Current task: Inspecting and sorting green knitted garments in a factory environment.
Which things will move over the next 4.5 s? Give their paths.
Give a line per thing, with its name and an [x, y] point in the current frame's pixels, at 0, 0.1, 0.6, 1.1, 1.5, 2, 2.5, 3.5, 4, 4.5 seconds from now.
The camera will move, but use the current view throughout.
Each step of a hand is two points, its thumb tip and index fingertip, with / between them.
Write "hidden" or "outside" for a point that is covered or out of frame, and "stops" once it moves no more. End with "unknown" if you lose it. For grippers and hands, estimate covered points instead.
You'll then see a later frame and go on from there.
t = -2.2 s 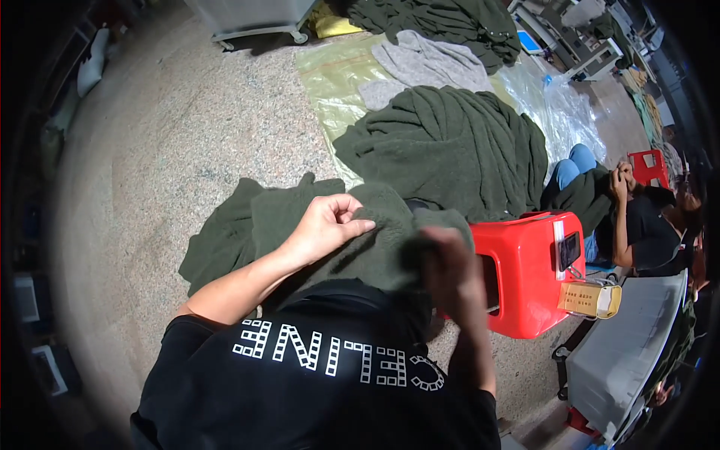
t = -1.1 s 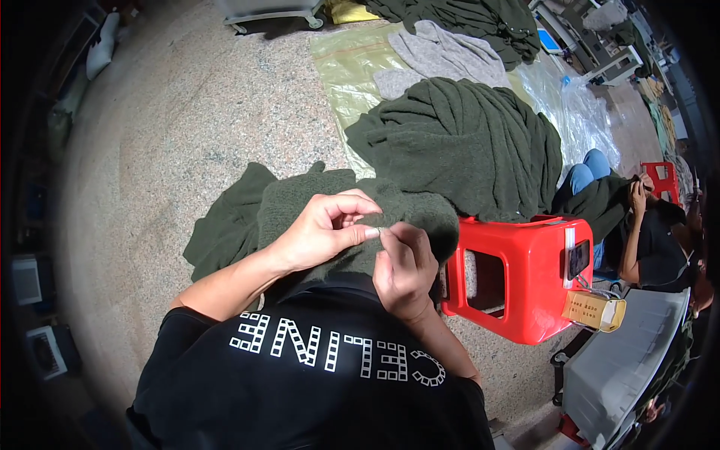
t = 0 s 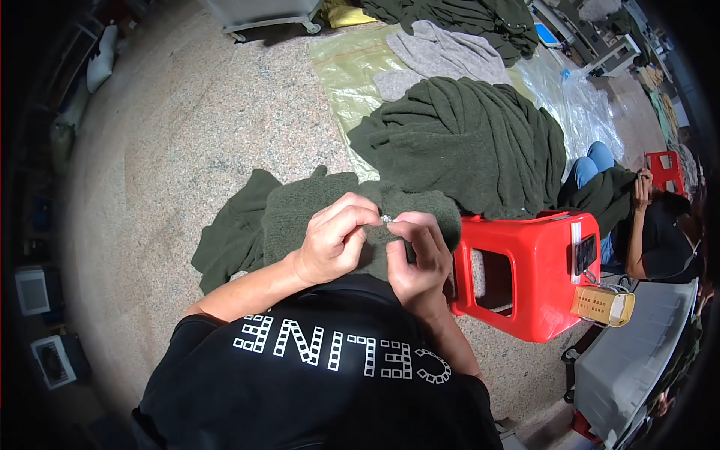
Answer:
dark green knitted sweater: [358, 216] [357, 216] [354, 217] [353, 215] [352, 214] [349, 214] [341, 215] [347, 230] [361, 245] [364, 228]
left hand: [358, 227]/[374, 223] [358, 228]/[373, 222] [355, 222]/[364, 212] [360, 227]/[370, 220] [354, 222]/[368, 219] [358, 222]/[373, 205] [352, 217]/[371, 202] [338, 196]/[340, 192] [288, 247]/[296, 231] [319, 214]/[341, 209]
right hand: [398, 241]/[396, 229] [397, 240]/[396, 228] [393, 240]/[388, 227] [394, 238]/[394, 225] [394, 237]/[387, 220] [396, 230]/[389, 216] [391, 231]/[381, 215] [419, 213]/[415, 196] [562, 265]/[570, 223] [481, 230]/[479, 215]

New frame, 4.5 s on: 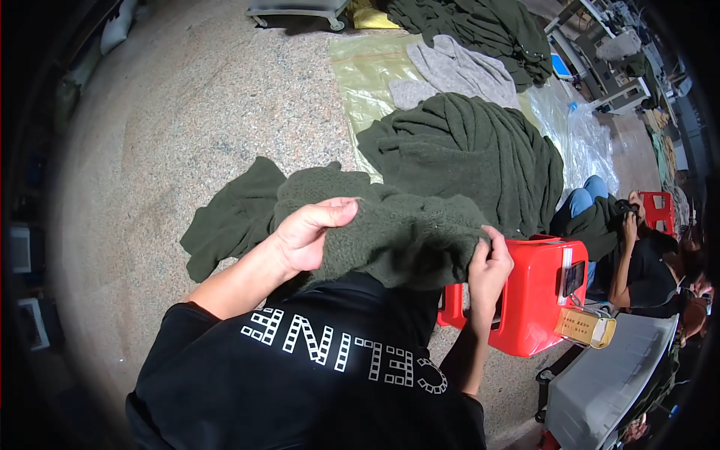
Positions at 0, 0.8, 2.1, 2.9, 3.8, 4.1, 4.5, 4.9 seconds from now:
left hand: [349, 208]/[369, 207] [353, 291]/[389, 287] [395, 235]/[401, 227] [362, 236]/[384, 236] [385, 222]/[394, 217] [356, 196]/[364, 188] [346, 203]/[347, 202] [355, 230]/[360, 227]
right hand: [487, 244]/[486, 230] [447, 221]/[449, 204] [411, 256]/[412, 238] [405, 257]/[399, 240] [415, 242]/[420, 229] [444, 246]/[448, 236] [522, 258]/[528, 239] [528, 255]/[533, 236]

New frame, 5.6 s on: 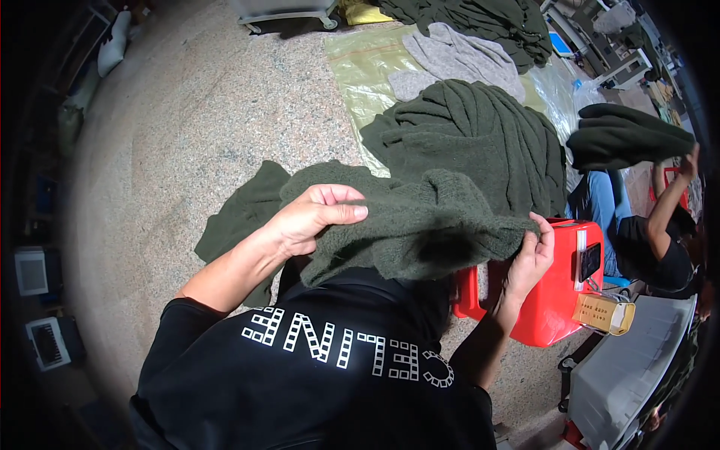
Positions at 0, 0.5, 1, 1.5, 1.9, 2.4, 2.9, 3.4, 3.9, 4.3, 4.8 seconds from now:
dark green knitted sweater: [391, 223] [390, 217] [385, 211] [387, 204] [391, 198] [392, 199] [390, 198] [370, 220] [349, 244] [340, 229] [387, 209]
left hand: [365, 219]/[369, 214] [359, 232]/[394, 234] [364, 195]/[364, 196] [388, 223]/[394, 220] [383, 222]/[387, 214] [372, 230]/[382, 222] [374, 229]/[382, 223] [331, 198]/[340, 194] [296, 228]/[299, 215] [332, 221]/[354, 215] [383, 206]/[390, 203]
right hand: [528, 235]/[532, 215] [488, 222]/[483, 209] [496, 228]/[492, 206] [407, 242]/[405, 228] [407, 241]/[400, 227] [407, 240]/[396, 219] [406, 240]/[404, 223] [464, 236]/[461, 226] [566, 264]/[577, 232] [475, 236]/[473, 225] [418, 239]/[413, 228]

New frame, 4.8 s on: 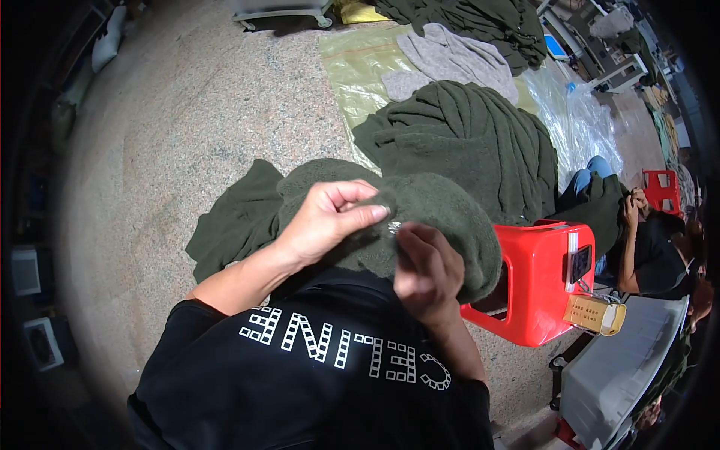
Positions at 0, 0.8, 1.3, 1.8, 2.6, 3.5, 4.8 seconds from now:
dark green knitted sweater: [388, 219] [389, 217] [393, 211] [431, 227] [198, 137] [228, 228] [228, 228]
dark green knitted sweater: hidden hidden hidden [452, 157] [452, 157] [438, 142] [443, 159]
left hand: [378, 210]/[384, 206] [360, 236]/[373, 228] [368, 226]/[379, 221] [370, 185]/[377, 181] [65, 201]/[68, 192] [487, 198]/[482, 161] [155, 304]/[169, 234]
right hand: [412, 242]/[408, 233] [398, 247]/[390, 224] [399, 237]/[397, 227] [371, 267]/[367, 257] [505, 201]/[516, 197] [475, 180]/[477, 150] [691, 246]/[707, 237]

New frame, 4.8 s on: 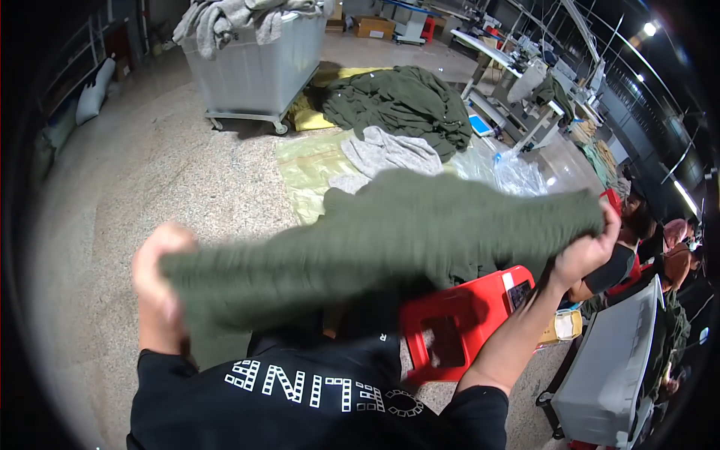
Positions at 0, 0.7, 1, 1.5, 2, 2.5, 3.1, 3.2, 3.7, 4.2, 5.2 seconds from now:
dark green knitted sweater: [382, 242] [328, 288] [330, 292] [364, 312] [328, 301] [327, 306] [326, 301] stops
left hand: [191, 292]/[209, 251] [228, 281]/[225, 278] [245, 292]/[251, 282] [277, 315]/[282, 308] [313, 304]/[311, 301] [314, 290]/[319, 284] [316, 279]/[320, 273] [318, 280]/[324, 274] [321, 284]/[326, 278] [310, 293]/[319, 286] [318, 290]/[323, 283]
right hand: [583, 215]/[594, 199] [458, 284]/[461, 278] [459, 278]/[460, 278] [491, 323]/[490, 293] [335, 308]/[325, 299] [339, 295]/[333, 282] [339, 304]/[328, 278] [336, 304]/[328, 282] [338, 302]/[331, 286] [336, 306]/[330, 287] [336, 297]/[338, 279]

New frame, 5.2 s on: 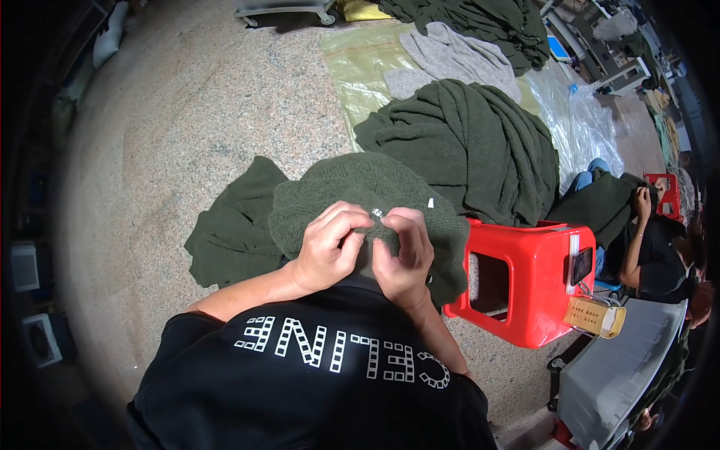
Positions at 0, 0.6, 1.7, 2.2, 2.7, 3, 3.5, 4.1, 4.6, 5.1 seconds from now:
dark green knitted sweater: [369, 214] [370, 219] [363, 218] [372, 214] [377, 210] [382, 208] [397, 220] hidden [345, 279] [350, 253]
left hand: [359, 230]/[367, 224] [330, 210]/[330, 208] [323, 212]/[333, 205] [358, 229]/[363, 218] [344, 234]/[356, 229] [349, 225]/[362, 221] [370, 231]/[376, 228] unknown
right hand: [382, 241]/[388, 222] [425, 235]/[423, 221] [439, 229]/[437, 207] [376, 252]/[376, 231] [379, 253]/[372, 227] [377, 247]/[375, 228] [393, 230]/[399, 212] unknown

